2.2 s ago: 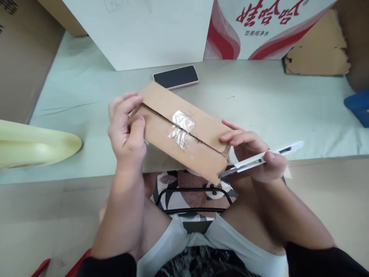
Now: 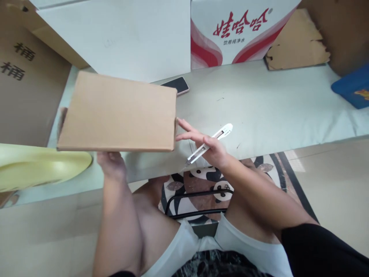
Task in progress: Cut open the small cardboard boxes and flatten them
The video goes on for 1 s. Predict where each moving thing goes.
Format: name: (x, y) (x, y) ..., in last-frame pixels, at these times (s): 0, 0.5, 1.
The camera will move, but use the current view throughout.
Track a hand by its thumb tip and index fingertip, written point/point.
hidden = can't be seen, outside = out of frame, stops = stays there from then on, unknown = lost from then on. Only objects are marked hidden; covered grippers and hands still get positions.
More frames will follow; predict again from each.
small taped cardboard box: (118, 114) (154, 132) (179, 138)
white utility knife: (209, 144) (245, 166) (238, 140)
right hand: (202, 141)/(172, 142) (215, 171)/(168, 155) (218, 135)/(184, 143)

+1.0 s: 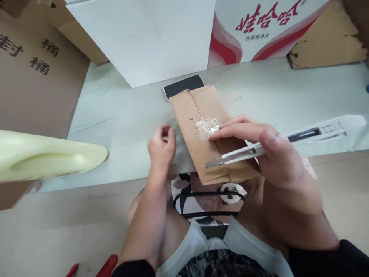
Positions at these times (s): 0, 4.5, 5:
small taped cardboard box: (210, 135) (210, 148) (222, 145)
white utility knife: (288, 140) (242, 142) (280, 152)
right hand: (261, 134)/(213, 141) (226, 143)/(225, 135) (226, 138)/(223, 133)

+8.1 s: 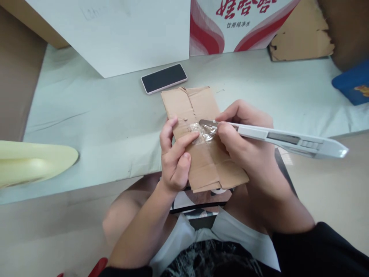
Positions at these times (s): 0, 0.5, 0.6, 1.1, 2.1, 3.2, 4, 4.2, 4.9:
white utility knife: (277, 138) (264, 129) (264, 129) (262, 132) (255, 130) (268, 135) (266, 134) (271, 135) (271, 134)
left hand: (189, 157)/(197, 135) (179, 155)/(190, 135) (178, 155)/(190, 135) (180, 156)/(191, 136) (183, 156)/(194, 136) stops
right hand: (216, 125)/(217, 128) (215, 116)/(215, 124) (214, 117)/(214, 124) (218, 113)/(211, 120) (210, 118)/(208, 127) (221, 118)/(219, 133) (217, 123)/(214, 138) (223, 122)/(217, 139) (224, 124)/(220, 141)

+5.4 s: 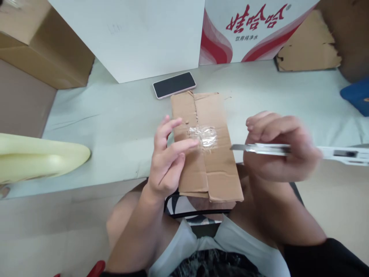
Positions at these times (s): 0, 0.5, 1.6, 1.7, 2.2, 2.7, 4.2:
small taped cardboard box: (206, 146) (207, 148) (204, 145) (204, 145) (199, 145) (194, 141) (179, 113)
white utility knife: (303, 152) (274, 176) (255, 169) (255, 169) (254, 168) (250, 184) (249, 132)
left hand: (179, 153)/(199, 145) (196, 163)/(212, 165) (181, 167)/(185, 161) (180, 166)/(184, 164) (169, 163)/(171, 163) (162, 154)/(163, 159) (173, 140)/(156, 134)
right hand: (302, 136)/(264, 150) (230, 158)/(222, 151) (217, 152)/(211, 148) (217, 152)/(210, 148) (217, 152)/(211, 150) (212, 183)/(216, 170) (230, 119)/(230, 117)

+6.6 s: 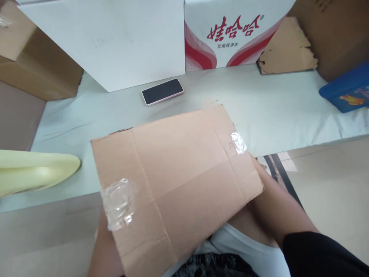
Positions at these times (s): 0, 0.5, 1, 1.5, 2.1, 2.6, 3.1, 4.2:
small taped cardboard box: hidden (171, 160) (155, 135) (153, 101) (198, 101) (240, 78) (285, 54) (285, 54)
white utility knife: hidden (248, 132) (243, 124) (241, 135) (288, 153) (332, 109) outside outside
small open-flapped cardboard box: (36, 55) (36, 55) (36, 55) (36, 55) (36, 55) (36, 55) (36, 55) (53, 59)

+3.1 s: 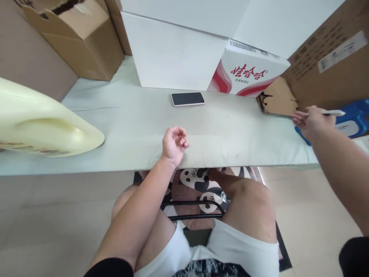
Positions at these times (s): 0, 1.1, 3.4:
white utility knife: (329, 113) (77, 36) (252, 154)
small open-flapped cardboard box: (84, 40) (99, 48) (176, 137)
left hand: (176, 122)/(183, 136) (120, 117)/(131, 127) (162, 119)/(148, 106)
right hand: (307, 111)/(307, 110) (81, 61)/(75, 55) (244, 156)/(220, 147)

